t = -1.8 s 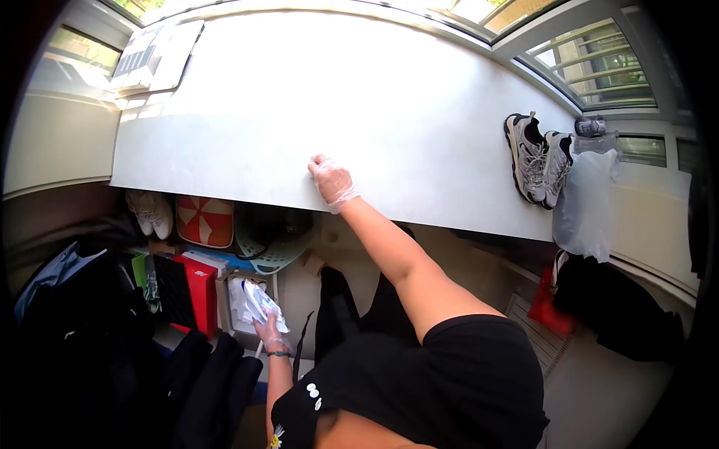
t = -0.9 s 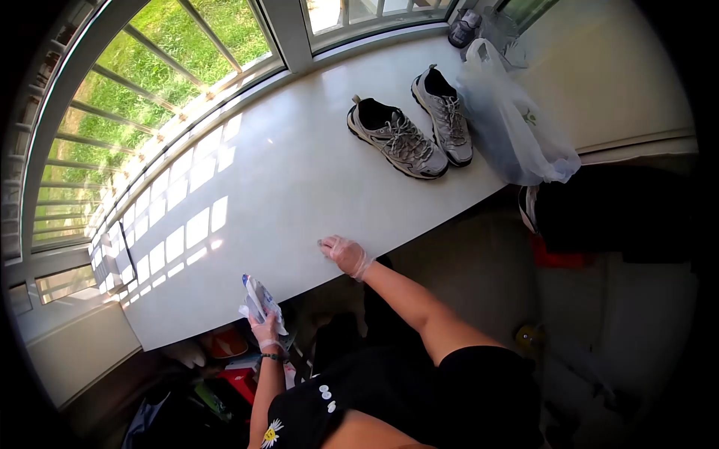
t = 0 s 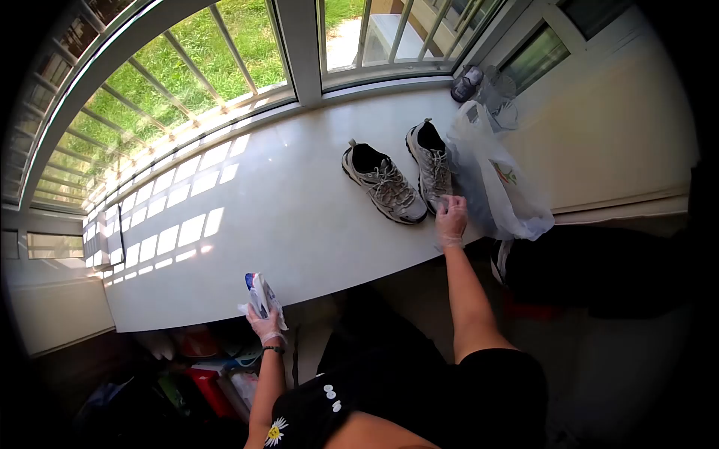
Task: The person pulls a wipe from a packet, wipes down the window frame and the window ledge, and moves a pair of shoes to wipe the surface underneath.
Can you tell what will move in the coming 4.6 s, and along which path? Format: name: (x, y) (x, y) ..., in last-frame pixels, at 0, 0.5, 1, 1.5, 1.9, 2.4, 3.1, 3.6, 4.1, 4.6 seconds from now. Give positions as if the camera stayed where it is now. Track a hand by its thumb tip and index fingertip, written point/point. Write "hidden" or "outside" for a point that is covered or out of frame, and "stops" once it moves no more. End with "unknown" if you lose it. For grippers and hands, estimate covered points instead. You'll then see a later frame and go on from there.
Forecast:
white and blue wipe packet: (262, 296) (270, 344) (279, 303) (263, 319) (268, 337) (278, 358) (268, 353) (274, 348) (271, 337) (278, 342)
gray lace-up sneaker: (384, 184) (384, 184) (379, 187) (296, 247) stops
gray lace-up sneaker: (433, 166) (410, 158) (414, 166) (331, 226) (332, 234) stops
small crumpled wipe: hidden hidden hidden (458, 215) (453, 209) (372, 183) (376, 111) (368, 123) (359, 102) (375, 97)
left hand: (275, 309)/(249, 303) (280, 348)/(259, 351) (291, 306)/(268, 309) (272, 321)/(255, 325) (277, 339)/(264, 341) (287, 356)/(271, 361) (280, 346)/(270, 358) (280, 342)/(276, 350) (283, 335)/(277, 342) (285, 339)/(279, 347)
right hand: (443, 203)/(446, 195) (409, 149)/(409, 140) (378, 159)/(384, 158) (291, 221)/(299, 219) (448, 216)/(448, 210) (379, 181)/(379, 182) (377, 114)/(380, 117) (373, 119)/(373, 121) (364, 119)/(363, 120) (367, 108)/(365, 105)

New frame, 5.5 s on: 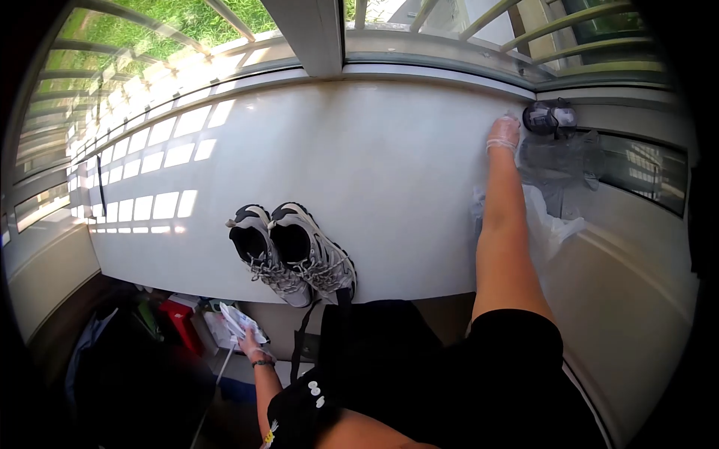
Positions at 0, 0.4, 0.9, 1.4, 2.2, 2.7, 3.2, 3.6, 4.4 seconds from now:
white and blue wipe packet: (242, 324) (243, 323) (248, 340) (249, 337) (262, 344) (264, 341) (257, 341) (265, 342) (270, 364)
small crumpled wipe: (508, 116) (421, 131) (390, 185) (314, 196) (324, 206) (429, 171) (435, 175) (419, 209) hidden
left hand: (247, 324)/(242, 323) (250, 323)/(243, 322) (251, 340)/(246, 339) (256, 340)/(250, 336) (270, 348)/(265, 345) (271, 346)/(265, 342) (263, 344)/(257, 341) (270, 344)/(264, 340) (277, 369)/(271, 367)
right hand: (502, 127)/(504, 128) (396, 137)/(401, 128) (417, 195)/(417, 180) (336, 208)/(324, 192) (334, 209)/(325, 192) (426, 187)/(424, 175) (416, 159)/(414, 157) (431, 208)/(427, 210) (278, 277)/(259, 254)

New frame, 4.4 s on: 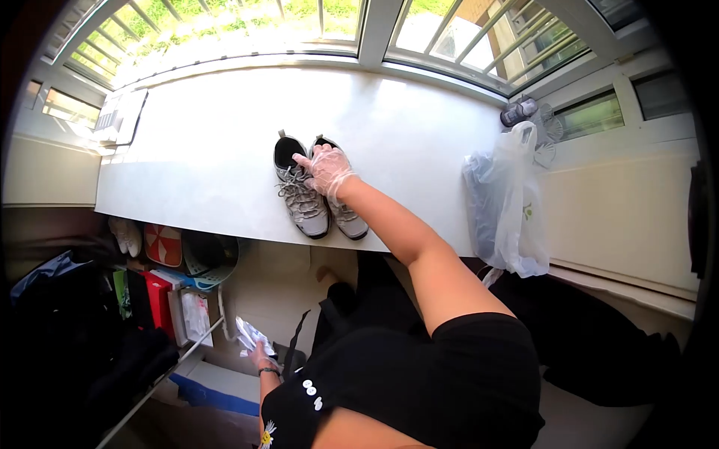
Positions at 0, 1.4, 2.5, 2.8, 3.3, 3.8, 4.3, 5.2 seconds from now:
white and blue wipe packet: (254, 338) (292, 370) (306, 351) (309, 342) (307, 340) (308, 341) (285, 341) (261, 301)
gray lace-up sneaker: (300, 189) (333, 302) (425, 249) (428, 252) (432, 255) (437, 259) hidden hidden
gray lace-up sneaker: (340, 200) (364, 327) (410, 267) (422, 263) (412, 264) (403, 258) (403, 258) hidden
small crumpled wipe: hidden hidden hidden hidden hidden hidden (424, 269) (430, 213)
left hand: (262, 343)/(253, 344) (299, 373)/(290, 371) (310, 356)/(301, 352) (314, 348)/(304, 343) (312, 346)/(303, 342) (313, 346)/(304, 340) (290, 347)/(280, 341) (266, 305)/(260, 301)
right hand: (312, 181)/(301, 158) (354, 311)/(348, 298) (428, 262)/(438, 257) (443, 262)/(445, 255) (433, 266)/(434, 260) (419, 279)/(420, 276) (424, 268)/(424, 265) (434, 210)/(437, 211)

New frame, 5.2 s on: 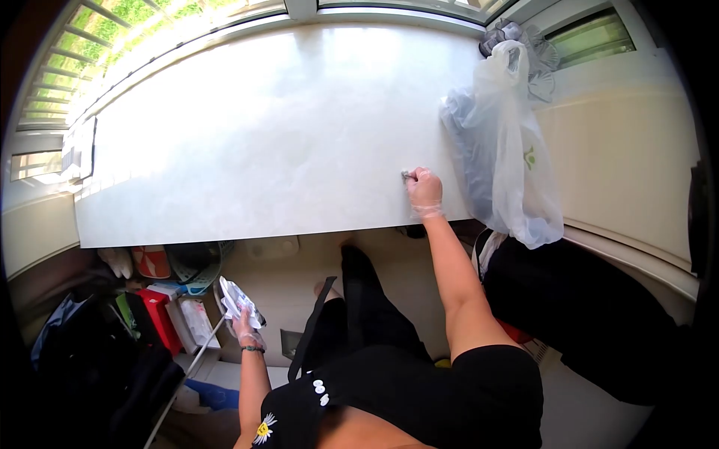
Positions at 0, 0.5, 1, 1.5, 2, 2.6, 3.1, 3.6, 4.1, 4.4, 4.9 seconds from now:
white and blue wipe packet: (239, 302) (241, 315) (242, 305) (242, 299) (246, 296) (245, 311) (257, 332) (319, 377) (339, 408) (309, 433) (285, 430)
small crumpled wipe: (407, 175) (413, 176) (402, 208) (410, 170) (387, 170) (417, 106) (261, 269) (268, 354) (292, 387) hidden hidden
left hand: (244, 307)/(239, 302) (246, 318)/(240, 316) (247, 309)/(241, 306) (244, 302)/(239, 298) (249, 299)/(245, 297) (251, 316)/(244, 312) (266, 338)/(256, 342) (328, 381)/(323, 386) (347, 407)/(344, 413) (327, 434)/(301, 436) (308, 438)/(268, 429)
right hand: (411, 170)/(415, 171) (415, 172)/(418, 174) (405, 210)/(405, 207) (412, 169)/(414, 170) (399, 169)/(402, 172) (416, 107)/(416, 106) (261, 265)/(259, 265) (269, 351)/(267, 350) (292, 379)/(282, 375) (289, 414)/(298, 409) (265, 425)/(266, 425)

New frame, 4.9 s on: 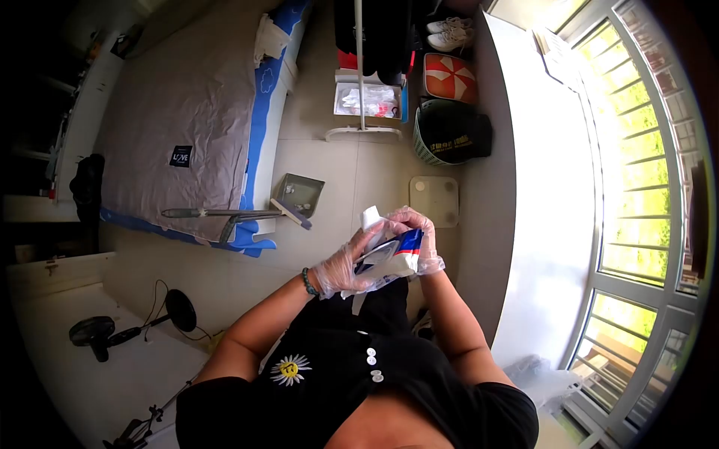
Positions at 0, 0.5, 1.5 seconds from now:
white and blue wipe packet: (390, 256) (470, 242) (502, 233)
folded white wipe: hidden (511, 244) (514, 360)
left hand: (373, 287)/(382, 223) (470, 260)/(471, 227) (507, 239)/(496, 230)
right hand: (393, 222)/(393, 223) (519, 238)/(515, 233) (513, 367)/(515, 367)

